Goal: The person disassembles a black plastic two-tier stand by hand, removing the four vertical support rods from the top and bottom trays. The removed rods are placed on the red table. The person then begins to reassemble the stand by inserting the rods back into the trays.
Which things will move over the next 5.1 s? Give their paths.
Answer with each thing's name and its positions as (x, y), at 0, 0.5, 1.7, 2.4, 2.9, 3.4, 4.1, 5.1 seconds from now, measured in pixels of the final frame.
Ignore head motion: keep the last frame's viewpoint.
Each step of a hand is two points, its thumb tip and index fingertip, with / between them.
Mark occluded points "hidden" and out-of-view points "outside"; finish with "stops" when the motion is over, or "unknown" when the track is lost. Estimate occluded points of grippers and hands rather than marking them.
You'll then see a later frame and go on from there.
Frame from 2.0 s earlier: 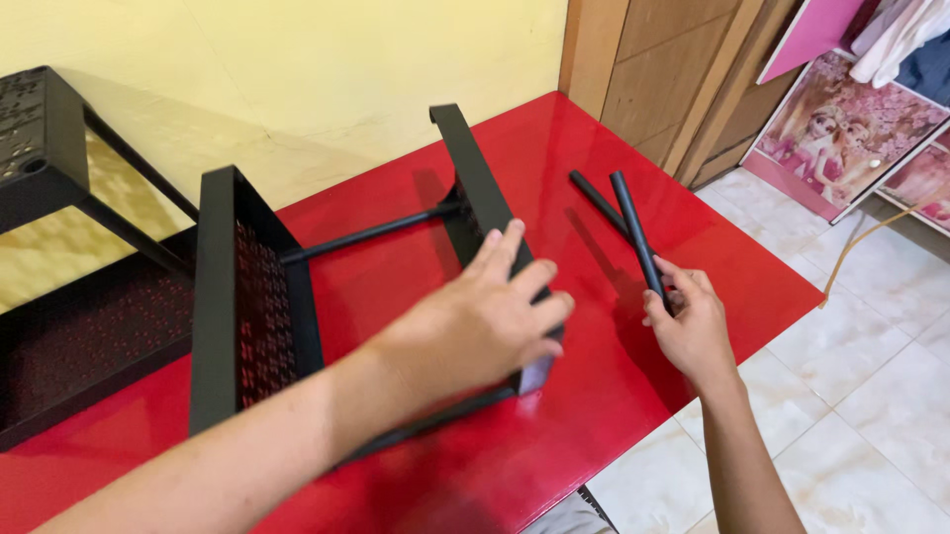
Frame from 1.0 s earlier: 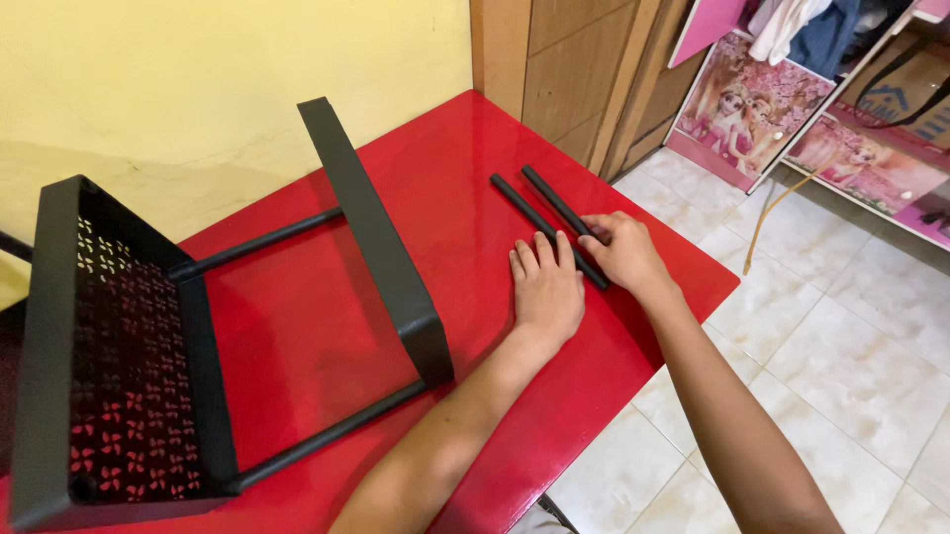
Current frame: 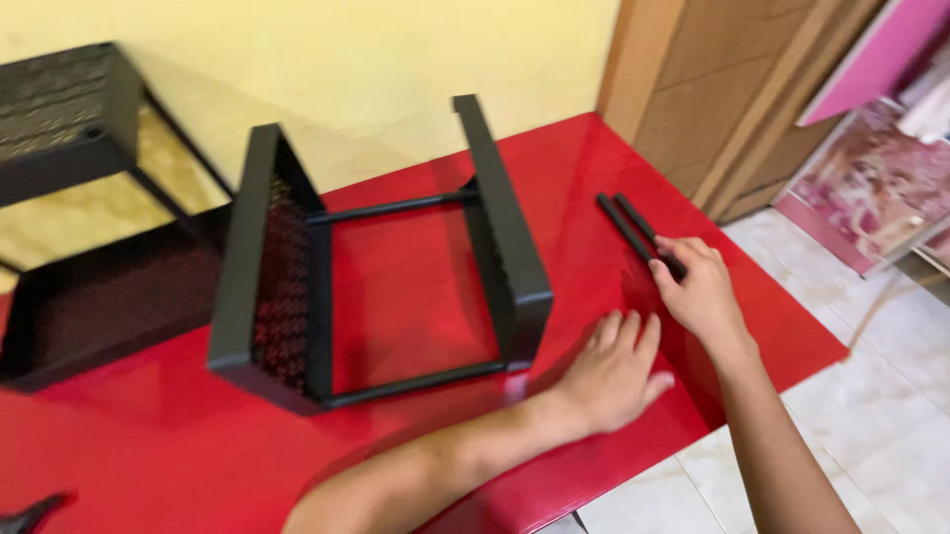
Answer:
black perforated tray with plain rim: (275, 274) (275, 274) (311, 224) (303, 234) (306, 232) (296, 234) (299, 221) (306, 229)
black support rod: (653, 240) (667, 266) stops
black support rod: (416, 383) (416, 383) (438, 337) (433, 341) (438, 348) (440, 351) (435, 340) (434, 339)
left hand: (666, 380)/(648, 319) (375, 469)/(367, 460) (331, 341)/(290, 297) (334, 349)/(289, 301) (331, 348)/(289, 303) (324, 352)/(272, 301) (324, 341)/(280, 298) (338, 361)/(282, 298)
right hand: (656, 263)/(659, 241) (439, 455)/(424, 427) (357, 348)/(367, 355) (344, 364)/(352, 352) (349, 367)/(363, 352) (355, 368)/(360, 383) (346, 358)/(371, 344) (356, 361)/(356, 344)

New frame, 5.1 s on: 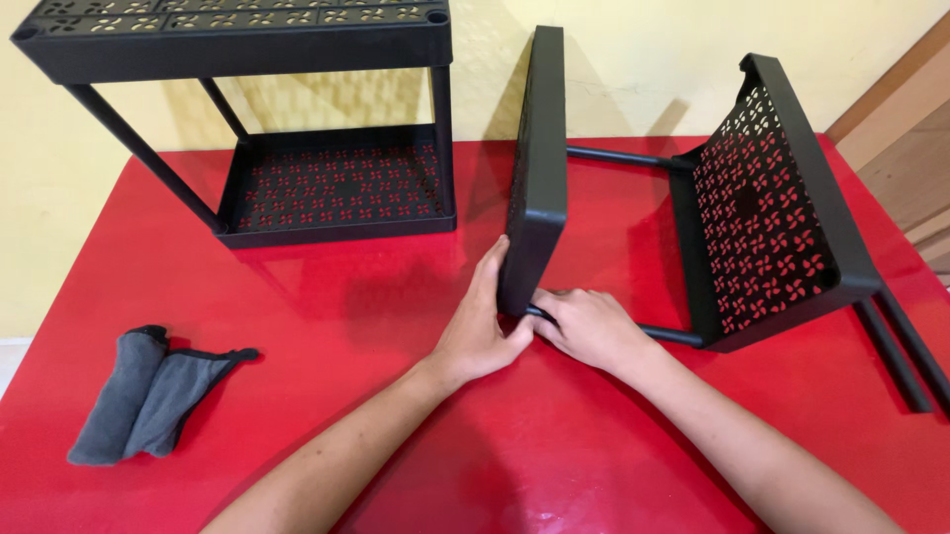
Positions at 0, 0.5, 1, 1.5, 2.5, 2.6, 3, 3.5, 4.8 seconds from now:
right hand: (536, 321)/(537, 304) (542, 325)/(538, 308) (536, 337)/(526, 315) (543, 328)/(553, 321) (540, 323)/(560, 322) (538, 324)/(560, 322) (536, 323)/(548, 324) (540, 328)/(562, 321) (547, 314)/(564, 297)

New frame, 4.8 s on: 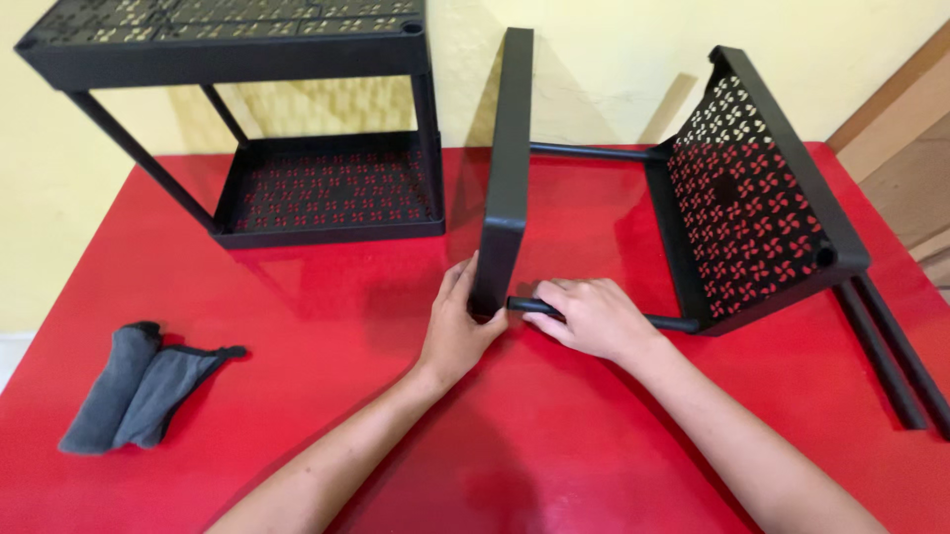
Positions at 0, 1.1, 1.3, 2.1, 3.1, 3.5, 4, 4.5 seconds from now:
black perforated tray with notched rim: (750, 193) (763, 192) (760, 199) (791, 188) (779, 188) stops
left hand: (504, 309)/(480, 251) (673, 333)/(677, 309) (675, 342)/(661, 324) (688, 331)/(657, 327) (684, 335)/(658, 325) (689, 332)/(657, 325) (687, 338)/(659, 325) (691, 335)/(659, 334)
right hand: (530, 315)/(546, 299) (714, 315)/(746, 280) (715, 314)/(747, 286) (731, 300)/(826, 254) (784, 277)/(847, 221) (796, 281)/(851, 223) (798, 279)/(851, 225) (792, 279)/(843, 223)

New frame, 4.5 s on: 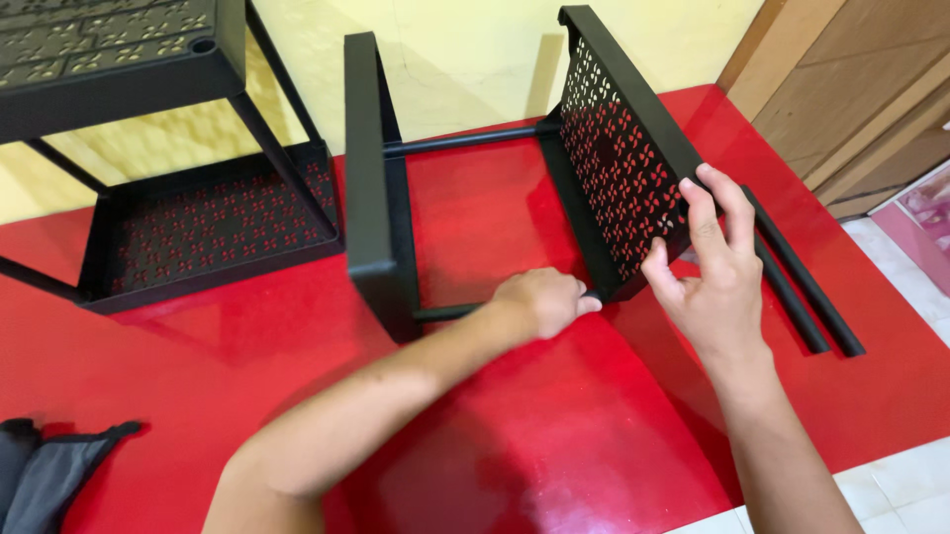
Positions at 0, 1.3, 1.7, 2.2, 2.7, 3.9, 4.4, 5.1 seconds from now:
black support rod: (505, 307) (498, 304) (505, 304) (513, 301) (509, 292) (657, 370) (792, 301) (777, 246)
left hand: (598, 303)/(572, 307) (595, 301)/(554, 314) (588, 304)/(565, 305) (599, 304)/(576, 294) (588, 299)/(573, 293) (708, 412)/(728, 384) (803, 338)/(832, 332) (774, 279)/(788, 273)
right hand: (658, 238)/(685, 178) (660, 236)/(683, 175) (627, 268)/(737, 190) (620, 281)/(656, 244) (622, 281)/(659, 246) (757, 428)/(766, 408) (834, 389)/(856, 382) (797, 317)/(820, 310)

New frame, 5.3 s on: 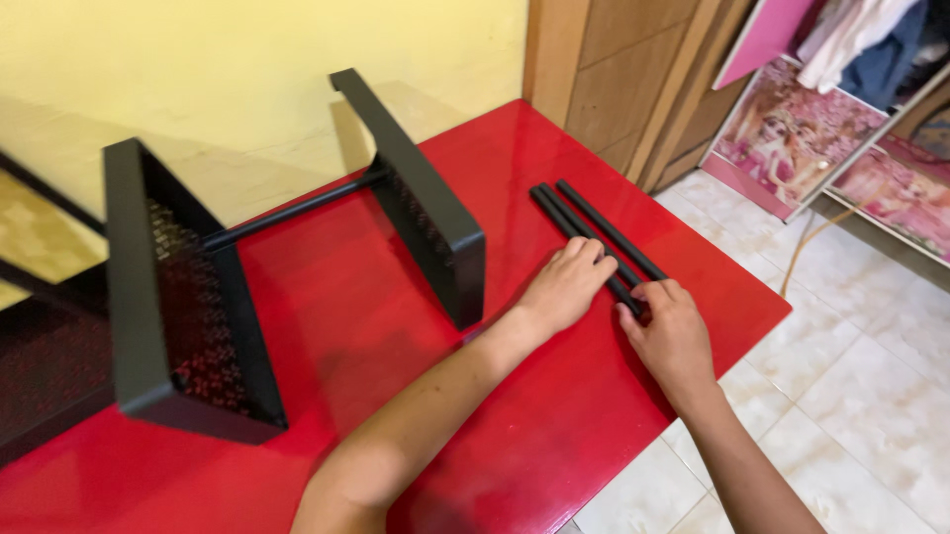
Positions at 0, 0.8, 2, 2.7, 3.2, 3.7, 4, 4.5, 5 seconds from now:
black perforated tray with plain rim: (186, 300) (180, 311) (304, 227) (348, 187) (388, 197) (421, 195) (432, 203) (438, 198) (438, 196)
black perforated tray with notched rim: (422, 200) (417, 212) (509, 303) (376, 362) (183, 367) (144, 318) (164, 307) (141, 317) (165, 299)
black support rod: (588, 251) (574, 276) stops
black support rod: (291, 211) (287, 221) (460, 233) (468, 258) (444, 334) (394, 347) (397, 360) (417, 349) (414, 344)
left hand: (597, 280)/(604, 271) (198, 417)/(92, 380) (174, 306)/(124, 244) (276, 427)/(259, 360) (326, 448)/(239, 369) (232, 420)/(124, 381) (244, 438)/(192, 399) (237, 480)/(236, 448) (242, 455)/(245, 416)
right hand: (621, 308)/(636, 294) (450, 315)/(456, 267) (547, 243)/(538, 178) (496, 356)/(500, 319) (346, 456)/(324, 388) (334, 409)/(312, 383) (303, 426)/(284, 414) (299, 429)/(296, 410) (288, 424)/(295, 403)

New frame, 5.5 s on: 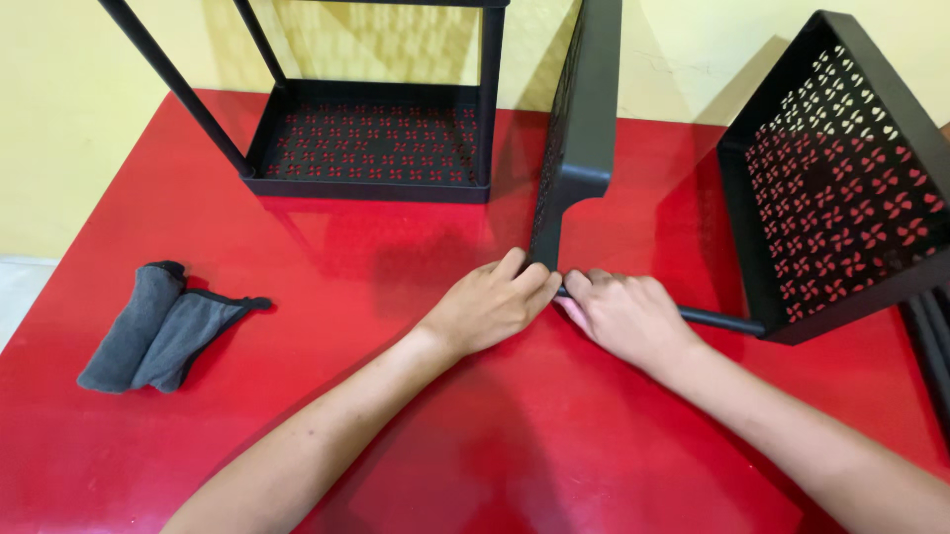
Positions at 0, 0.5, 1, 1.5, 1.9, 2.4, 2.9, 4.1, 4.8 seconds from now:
black perforated tray with plain rim: (831, 185) (837, 168) (828, 175) (825, 164) (828, 173) (817, 190) (827, 186) (829, 195) (874, 182)
black perforated tray with notched rim: (579, 136) (582, 132) (578, 138) (576, 143) (575, 150) (565, 151) (538, 153) (552, 146) (552, 146)
black support rod: (656, 309) (684, 303) (672, 307) (672, 307) (673, 311) (653, 321) (658, 318) (658, 324) (653, 315)
left hand: (532, 303)/(552, 271) (546, 306)/(573, 276) (541, 309)/(567, 284) (540, 312)/(566, 286) (536, 317)/(567, 292) (521, 320)/(552, 294) (501, 309)/(524, 285) (546, 346)/(558, 321) (746, 336)/(736, 308)
right hand: (564, 302)/(586, 285) (581, 308)/(608, 296) (575, 311)/(598, 299) (574, 313)/(599, 297) (570, 322)/(591, 313) (557, 325)/(574, 310) (573, 325)/(593, 309) (602, 338)/(603, 302) (803, 331)/(851, 276)

